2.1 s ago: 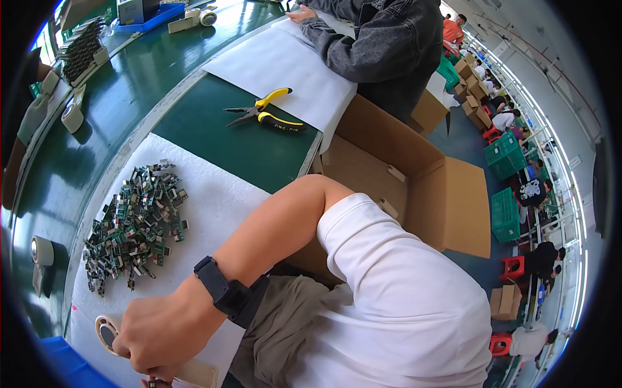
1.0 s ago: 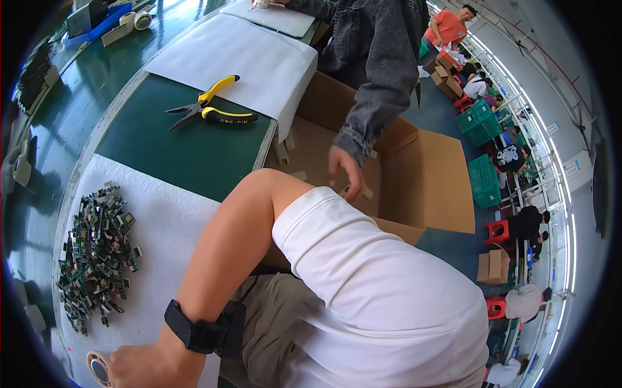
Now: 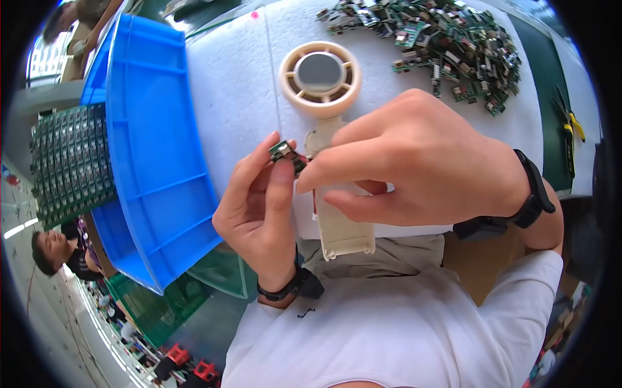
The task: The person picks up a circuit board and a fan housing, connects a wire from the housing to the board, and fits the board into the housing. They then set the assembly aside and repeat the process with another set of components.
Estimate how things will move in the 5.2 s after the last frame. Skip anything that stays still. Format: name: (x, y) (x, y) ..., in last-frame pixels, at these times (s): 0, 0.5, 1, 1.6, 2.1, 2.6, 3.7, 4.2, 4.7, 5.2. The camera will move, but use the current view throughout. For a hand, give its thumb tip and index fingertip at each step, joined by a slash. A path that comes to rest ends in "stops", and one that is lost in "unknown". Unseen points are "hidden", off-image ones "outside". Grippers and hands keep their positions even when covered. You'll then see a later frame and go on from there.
cream handheld fan housing: (328, 136) (328, 136) (328, 136) (328, 136) (314, 148) outside hidden hidden hidden hidden
small green circuit board: (286, 155) (295, 153) (305, 155) (312, 155) (310, 157) hidden hidden hidden hidden hidden
left hand: (277, 167)/(258, 136) (295, 168)/(276, 134) (306, 170)/(288, 139) (313, 169)/(295, 145) (308, 173)/(291, 153) (422, 172)/(430, 124) (422, 128)/(413, 78) (427, 129)/(421, 85) (435, 138)/(438, 118) (453, 136)/(451, 118)
right hand: (340, 195)/(326, 188) (338, 157)/(326, 155) (343, 139)/(331, 140) (331, 157)/(330, 152) (320, 108)/(269, 58) outside outside unknown

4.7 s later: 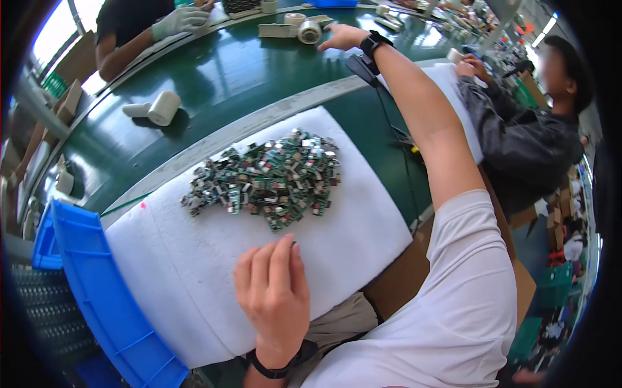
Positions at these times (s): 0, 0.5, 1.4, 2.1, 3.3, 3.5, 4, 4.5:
cream handheld fan housing: (296, 32) (296, 30) (206, 264) (201, 280) stops
small green circuit board: (294, 243) (298, 242) (185, 325) (213, 316) (187, 289) (188, 288) (198, 296) (197, 306)
left hand: (293, 252)/(287, 239) (305, 242)/(295, 234) (222, 331)/(201, 330) (226, 323)/(201, 309) (191, 297)/(174, 279) (192, 297)/(174, 280) (200, 305)/(184, 291) (201, 313)/(184, 298)
right hand: (317, 46)/(324, 31) (295, 39)/(302, 19) (231, 245)/(184, 234) (212, 292)/(195, 284) (206, 282)/(203, 272) (207, 283)/(201, 275) (213, 290)/(205, 284) (208, 303)/(203, 289)

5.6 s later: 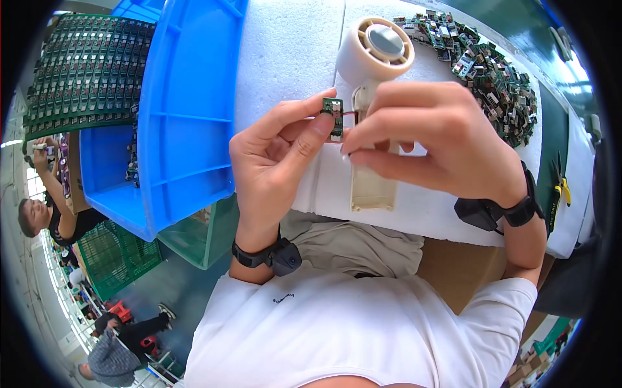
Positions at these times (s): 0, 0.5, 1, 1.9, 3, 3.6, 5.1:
cream handheld fan housing: (374, 105) (374, 105) (374, 105) (374, 105) (374, 105) (374, 105) (431, 31)
small green circuit board: (332, 116) (335, 113) (338, 112) (339, 114) (314, 115) (314, 113) (391, 14)
left hand: (324, 126)/(325, 92) (328, 125)/(328, 90) (327, 128)/(330, 98) (324, 130)/(328, 104) (297, 134)/(297, 106) (300, 132)/(300, 103) (318, 137)/(311, 112)
right hand: (366, 151)/(360, 147) (368, 103)/(364, 97) (369, 111)/(359, 104) (366, 127)/(364, 116) (331, 128)/(343, 124) (337, 131)/(334, 102) outside

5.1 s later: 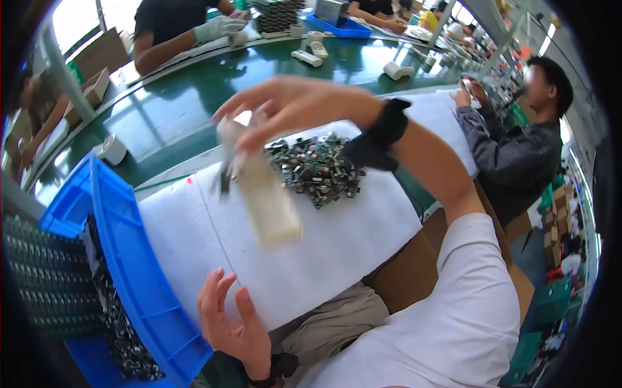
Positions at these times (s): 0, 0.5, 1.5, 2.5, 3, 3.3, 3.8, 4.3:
cream handheld fan housing: (255, 170) (357, 79) hidden hidden hidden hidden hidden hidden
cream handheld fan housing: (397, 71) (397, 71) (397, 71) (397, 71) (366, 75) (367, 68) (335, 90) (319, 240)
small green circuit board: hidden hidden hidden (318, 273) (336, 284) (336, 283) (325, 290) hidden
left hand: (234, 287)/(220, 275) (255, 287)/(249, 277) (244, 287)/(242, 280) (314, 275)/(308, 258) (337, 286)/(330, 272) (335, 284)/(330, 271) (320, 288)/(323, 275) (350, 330)/(346, 316)
right hand: (248, 149)/(224, 121) (351, 69)/(357, 77) (353, 157)/(345, 142) (356, 127)/(347, 105) (370, 84)/(356, 64) (372, 79)/(366, 63) (355, 71)/(343, 50) (268, 215)/(306, 209)

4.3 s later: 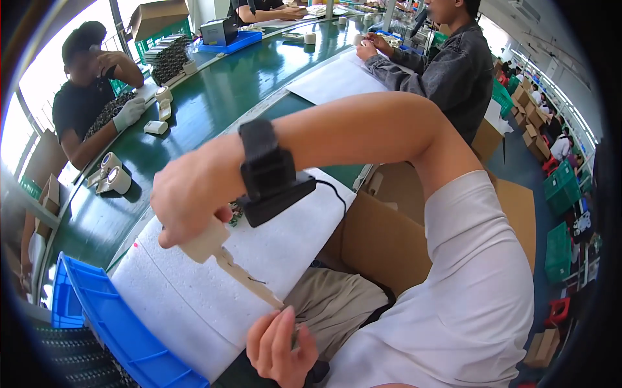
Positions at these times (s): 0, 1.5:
cream handheld fan housing: (222, 254) (212, 266)
left hand: (299, 326)/(284, 314) (210, 307)/(184, 299)
right hand: (175, 249)/(212, 230) (220, 283)/(210, 283)

